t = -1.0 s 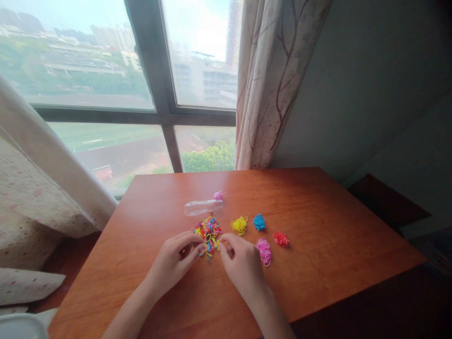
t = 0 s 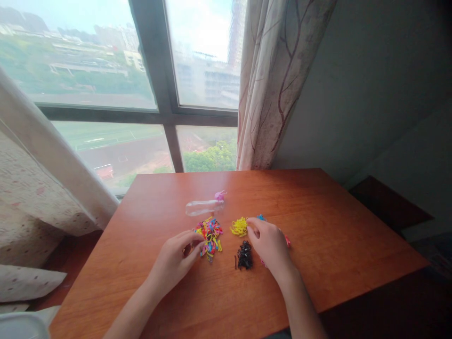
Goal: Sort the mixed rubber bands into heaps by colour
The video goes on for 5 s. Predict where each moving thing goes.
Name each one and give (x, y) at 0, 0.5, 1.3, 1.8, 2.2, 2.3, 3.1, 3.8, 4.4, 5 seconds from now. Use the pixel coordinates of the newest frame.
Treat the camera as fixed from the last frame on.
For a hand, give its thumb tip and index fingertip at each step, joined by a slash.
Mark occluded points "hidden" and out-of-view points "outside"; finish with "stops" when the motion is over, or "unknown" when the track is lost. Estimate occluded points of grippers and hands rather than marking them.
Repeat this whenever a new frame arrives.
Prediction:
blue rubber band: hidden hidden hidden (209, 257) (209, 258) (208, 257) (214, 252) (264, 224) (264, 219) hidden
yellow rubber band: hidden hidden hidden hidden hidden hidden hidden (209, 250) (208, 249) (235, 225)
left hand: (202, 243)/(204, 247) (230, 226)/(231, 230) (205, 242)/(206, 244) (199, 247)/(200, 251) (200, 248)/(201, 253) (201, 248)/(201, 253) (205, 253)/(206, 251) (206, 253)/(207, 256) (206, 253)/(207, 254) (229, 228)/(233, 233)
right hand: (251, 228)/(246, 224) (228, 284)/(217, 289) (232, 270)/(225, 275) (216, 266)/(212, 267) (217, 263)/(212, 266) (217, 263)/(212, 266) (223, 253)/(219, 258) (268, 225)/(265, 227) (269, 220)/(265, 219) (250, 265)/(240, 264)

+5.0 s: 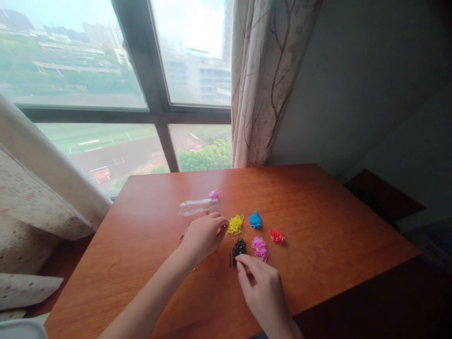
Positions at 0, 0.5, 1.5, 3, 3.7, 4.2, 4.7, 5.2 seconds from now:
blue rubber band: hidden hidden hidden hidden (197, 233) (221, 232) (197, 253) (193, 250)
left hand: (223, 227)/(227, 232) (214, 226)/(218, 225) (187, 249)/(191, 248) (197, 245)/(197, 246) (197, 236)/(197, 238) (220, 235)/(219, 238) (196, 252)/(194, 258) (193, 250)/(191, 253)
right hand: (243, 264)/(234, 263) (235, 274)/(224, 275) (206, 266)/(202, 268) (216, 273)/(210, 280) (215, 282)/(210, 291) (218, 277)/(210, 276) (199, 264)/(195, 256) (204, 258)/(199, 262)

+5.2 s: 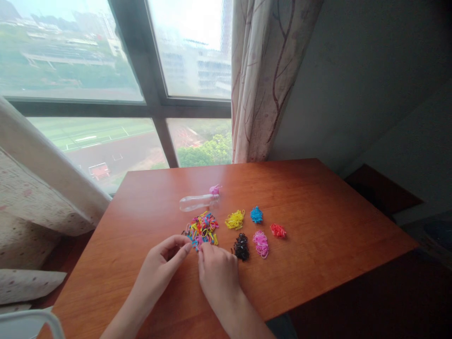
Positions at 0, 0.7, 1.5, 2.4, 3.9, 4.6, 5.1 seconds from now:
blue rubber band: (194, 245) (252, 216) hidden hidden hidden hidden hidden
pink rubber band: (200, 247) (242, 260) (267, 246) hidden hidden hidden hidden
yellow rubber band: hidden hidden hidden hidden (211, 238) (238, 218) (239, 219)
left hand: (194, 245)/(192, 248) (247, 219)/(249, 223) (253, 208)/(257, 210) (188, 242)/(191, 242) (192, 248)/(196, 248) (191, 253)/(201, 248) (192, 253)/(199, 251)
right hand: (205, 253)/(201, 257) (251, 264)/(243, 265) (273, 249)/(269, 250) (247, 252)/(238, 253) (219, 242)/(214, 243) (243, 221)/(239, 221) (242, 223)/(238, 222)

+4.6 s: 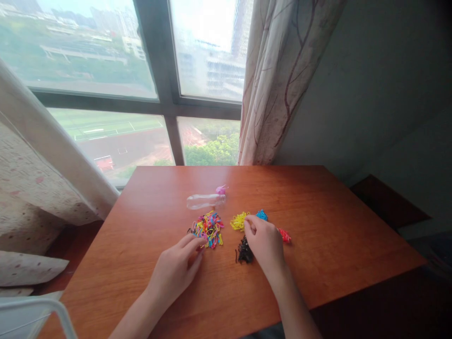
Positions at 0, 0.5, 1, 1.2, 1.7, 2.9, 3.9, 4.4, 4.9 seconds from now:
red rubber band: hidden hidden hidden hidden hidden hidden (216, 245) (216, 246) (279, 234)
left hand: (197, 250)/(207, 246) (197, 251)/(204, 249) (200, 248)/(202, 249) (200, 246)/(204, 244) (208, 239)/(209, 240) (229, 221)/(227, 226) (201, 249)/(205, 249) stops
right hand: (248, 223)/(245, 223) (248, 225)/(244, 224) (231, 262)/(223, 269) (228, 273)/(219, 279) (226, 282)/(217, 289) (227, 281)/(218, 286) (220, 248)/(218, 250) (222, 250)/(217, 252) (283, 239)/(280, 240)

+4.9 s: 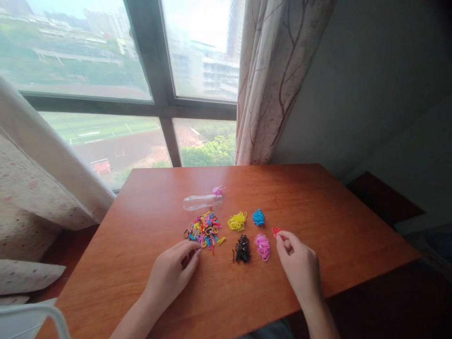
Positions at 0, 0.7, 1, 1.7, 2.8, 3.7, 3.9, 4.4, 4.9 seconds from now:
red rubber band: (275, 233) (286, 233) (285, 231) hidden hidden hidden hidden hidden hidden
red rubber band: hidden hidden hidden (200, 221) (228, 233) hidden hidden hidden hidden
left hand: (198, 252)/(202, 252) (198, 252)/(202, 253) (199, 254)/(202, 253) (197, 229)/(201, 224) (221, 231)/(225, 234) (267, 218)/(269, 217) (237, 215)/(238, 217) (196, 236)/(198, 237) (198, 238)/(201, 240)
right hand: (279, 237)/(277, 239) (291, 235)/(287, 234) (291, 233)/(287, 233) (215, 275)/(208, 283) (215, 277)/(209, 284) (215, 276)/(211, 284) (217, 273)/(210, 280) (218, 265)/(212, 267) (218, 244)/(215, 250)

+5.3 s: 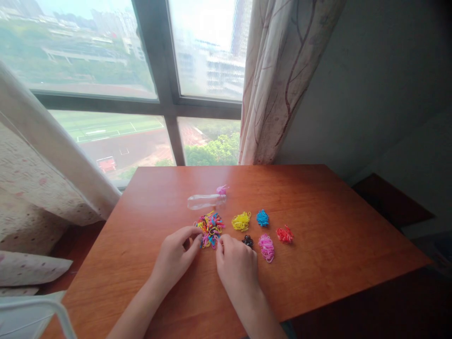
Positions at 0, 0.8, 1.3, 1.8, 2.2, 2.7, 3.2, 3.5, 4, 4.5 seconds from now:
pink rubber band: (218, 239) (277, 243) hidden hidden hidden hidden hidden hidden hidden hidden
black rubber band: hidden hidden hidden hidden (200, 239) (203, 240) (240, 247) (241, 245) hidden hidden
left hand: (201, 237)/(204, 239) (202, 238)/(205, 240) (201, 238)/(204, 240) (202, 241)/(203, 240) (198, 246)/(199, 248) (200, 243)/(203, 245) (232, 248)/(237, 253) (233, 249)/(236, 255) (207, 237)/(209, 238) (199, 242)/(200, 245)
right hand: (224, 243)/(221, 248) (282, 249)/(280, 255) (281, 249)/(278, 252) (220, 274)/(214, 282) (217, 275)/(213, 286) (216, 279)/(212, 289) (219, 290)/(210, 295) (219, 290)/(211, 296) (220, 284)/(214, 293) (218, 250)/(216, 253)

